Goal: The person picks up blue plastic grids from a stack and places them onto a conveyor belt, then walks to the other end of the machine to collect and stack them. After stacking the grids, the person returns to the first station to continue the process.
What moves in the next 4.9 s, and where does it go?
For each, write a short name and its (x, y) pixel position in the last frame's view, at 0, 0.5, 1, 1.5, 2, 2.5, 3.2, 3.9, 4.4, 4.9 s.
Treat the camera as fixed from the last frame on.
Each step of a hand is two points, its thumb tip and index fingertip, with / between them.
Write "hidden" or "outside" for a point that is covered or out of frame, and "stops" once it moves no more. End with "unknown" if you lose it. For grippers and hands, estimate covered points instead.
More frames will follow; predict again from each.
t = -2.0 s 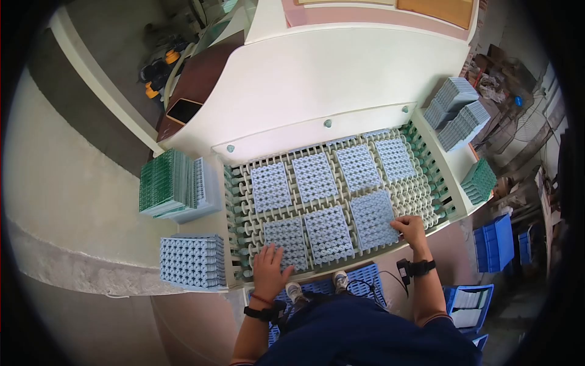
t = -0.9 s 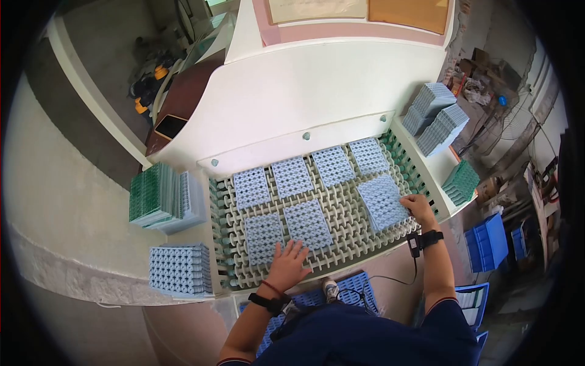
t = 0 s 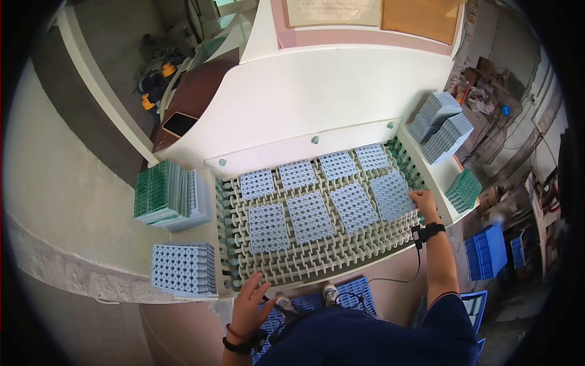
light blue plastic grid: (391, 195) (324, 242) (276, 265) (270, 226) stops
light blue plastic grid: (391, 195) (381, 180) stops
light blue plastic grid: hidden hidden hidden (128, 296) (125, 302) (268, 278) (324, 262) (272, 263) (261, 272) (283, 263)
light blue plastic grid: hidden hidden hidden hidden hidden hidden hidden (325, 224) (321, 209) (321, 209)
left hand: (276, 301)/(270, 286) (196, 305)/(184, 299) (199, 306)/(184, 295) (192, 312)/(178, 303) (214, 318)/(208, 313) (264, 290)/(256, 278) (276, 271)/(277, 267) (252, 273)/(254, 267) (249, 280)/(251, 275) (267, 266)/(271, 260)
right hand: (411, 193)/(412, 195) (342, 254)/(344, 250) (274, 284)/(282, 269) (191, 301)/(173, 255) (199, 299)/(184, 249) (270, 293)/(278, 254) (322, 258)/(322, 254) (340, 225)/(339, 231) (374, 200)/(375, 201) (313, 260)/(315, 263)

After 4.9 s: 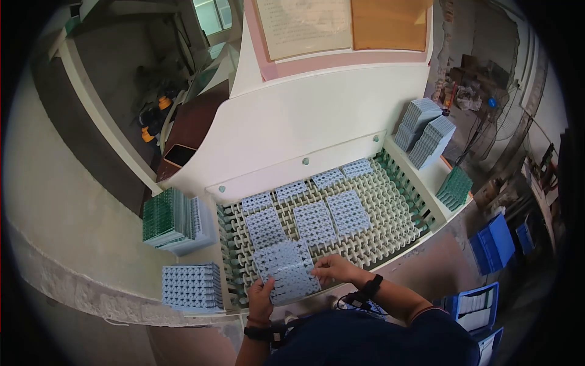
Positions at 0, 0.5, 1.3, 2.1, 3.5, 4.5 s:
light blue plastic grid: (282, 272) (281, 280) (274, 275) (253, 207) stops
light blue plastic grid: (314, 223) (314, 223) (309, 209) (284, 198) stops
light blue plastic grid: (292, 270) (377, 194) (359, 183) stops
left hand: (270, 280)/(273, 275) (266, 287)/(269, 285) (264, 286)/(253, 276) (324, 271)/(318, 257) (283, 251)/(290, 253) (266, 235)/(268, 236)
right hand: (313, 272)/(315, 275) (391, 191)/(393, 196) (328, 222)/(327, 211) (324, 194)/(311, 192) (317, 208)/(312, 217) (279, 299)/(278, 297)

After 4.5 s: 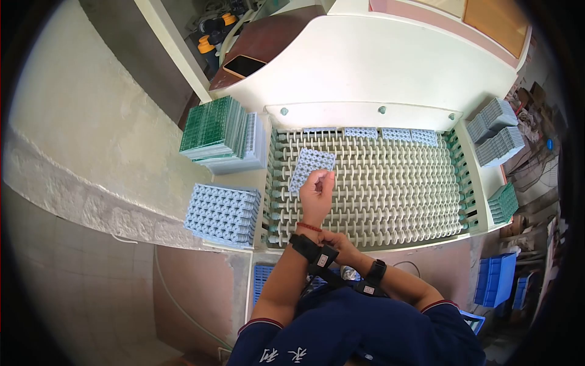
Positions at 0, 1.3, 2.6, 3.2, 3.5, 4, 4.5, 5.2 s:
left hand: (330, 174)/(330, 177) (320, 173)/(325, 179) (380, 256)/(379, 249) (375, 243)/(380, 240) (382, 254)/(387, 251) (393, 264)/(396, 263) (341, 190)/(353, 191) (345, 191)/(354, 194)
right hand: (317, 249)/(316, 247) (319, 257)/(319, 256) (405, 163)/(401, 168) (382, 172)/(384, 190) (361, 193)/(365, 215) (350, 201)/(355, 225) (388, 201)/(366, 208) (306, 241)/(310, 229)

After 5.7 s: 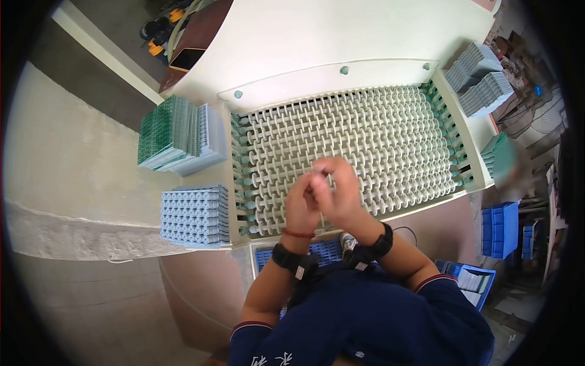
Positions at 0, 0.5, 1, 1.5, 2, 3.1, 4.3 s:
bunch of light blue plastic grids: hidden hidden hidden hidden (183, 228) (295, 222) (281, 229)
left hand: (316, 184)/(321, 182) (357, 215)/(354, 204) (354, 212)/(347, 207) (266, 246)/(267, 243) (190, 263)/(194, 254) (267, 243)/(284, 223) (256, 241)/(266, 230)
right hand: (311, 179)/(318, 166) (329, 153)/(338, 141) (323, 156)/(329, 148) (244, 198)/(245, 188) (209, 238)/(214, 215) (323, 244)/(313, 233) (310, 205)/(310, 209)

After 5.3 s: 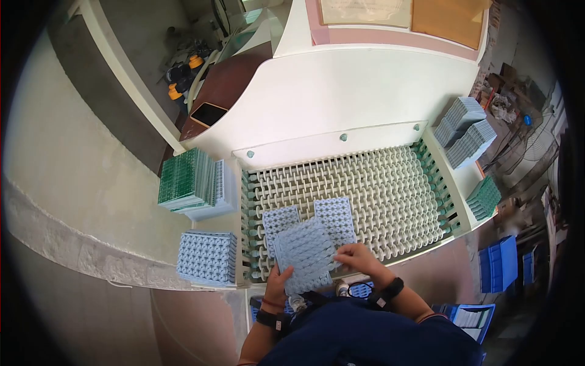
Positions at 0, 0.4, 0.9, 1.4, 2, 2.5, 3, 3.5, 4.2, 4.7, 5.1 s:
bunch of light blue plastic grids: (304, 256) (306, 262) (309, 263) (298, 269) (292, 277) (289, 276) (285, 279) (293, 274) (304, 273) (303, 274) (298, 276)
light blue plastic grid: (335, 221) (335, 221) (335, 221) (335, 221) (312, 206) (314, 182) stops
light blue plastic grid: hidden (373, 208) (356, 168) stops
light blue plastic grid: hidden hidden (372, 230) (415, 197) (397, 184) stops
light blue plastic grid: hidden hidden hidden hidden hidden (307, 256) (288, 233) stops
light blue plastic grid: hidden hidden hidden hidden hidden hidden hidden (327, 243) (344, 234) stops
light blue plastic grid: hidden hidden hidden hidden hidden hidden hidden hidden (375, 219) (380, 212) (365, 174)
left hand: (289, 267)/(290, 255) (288, 270)/(295, 259) (295, 269)/(297, 258) (276, 278)/(284, 265) (276, 286)/(280, 271) (279, 281)/(281, 268) (261, 286)/(273, 272) (277, 285)/(281, 270) (286, 281)/(292, 267) (286, 281)/(291, 269) (280, 282)/(286, 270)
right hand: (335, 258)/(336, 259) (388, 221)/(395, 216) (375, 236)/(372, 240) (396, 211)/(402, 200) (322, 231)/(324, 215) (336, 258)/(338, 261) (311, 255)/(312, 259) (358, 244)/(361, 240) (394, 226)/(395, 228) (402, 218)/(402, 219) (431, 210)/(432, 210)

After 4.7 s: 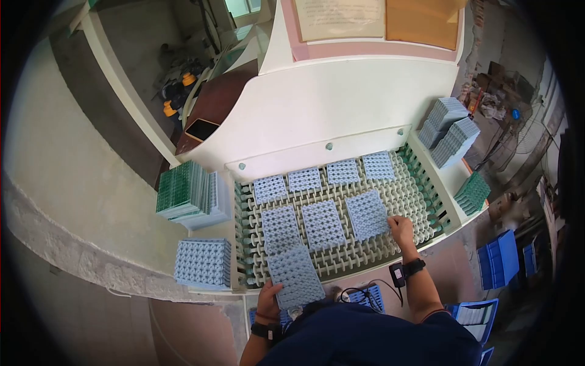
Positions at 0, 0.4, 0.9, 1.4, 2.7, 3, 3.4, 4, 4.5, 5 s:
bunch of light blue plastic grids: (295, 277) (290, 279) (297, 274) (277, 285) (294, 278) (288, 281) (281, 281) (285, 277) (298, 271) (295, 272)
light blue plastic grid: (367, 214) (345, 176) stops
light blue plastic grid: hidden (403, 203) (378, 169) stops
light blue plastic grid: hidden hidden hidden (300, 259) (278, 234) stops
light blue plastic grid: hidden hidden hidden hidden (330, 241) (330, 241) (327, 231) (317, 219) stops
light blue plastic grid: hidden hidden hidden hidden (369, 235) (358, 223) stops
light blue plastic grid: hidden hidden hidden hidden hidden (407, 222) (389, 209) stops
left hand: (280, 284)/(284, 273) (273, 285)/(279, 274) (283, 285)/(284, 273) (257, 293)/(267, 279) (278, 284)/(284, 274) (264, 286)/(277, 275) (260, 291)/(268, 279) (269, 284)/(274, 275) (285, 279)/(287, 270) (283, 280)/(284, 271)
right hand: (390, 219)/(391, 220) (419, 210)/(421, 210) (319, 276)/(321, 277) (324, 266)/(326, 272) (393, 241)/(395, 242) (426, 229)/(431, 225) (309, 263)/(306, 250) (310, 274)/(311, 274) (323, 275)/(326, 278) (318, 275)/(323, 279)

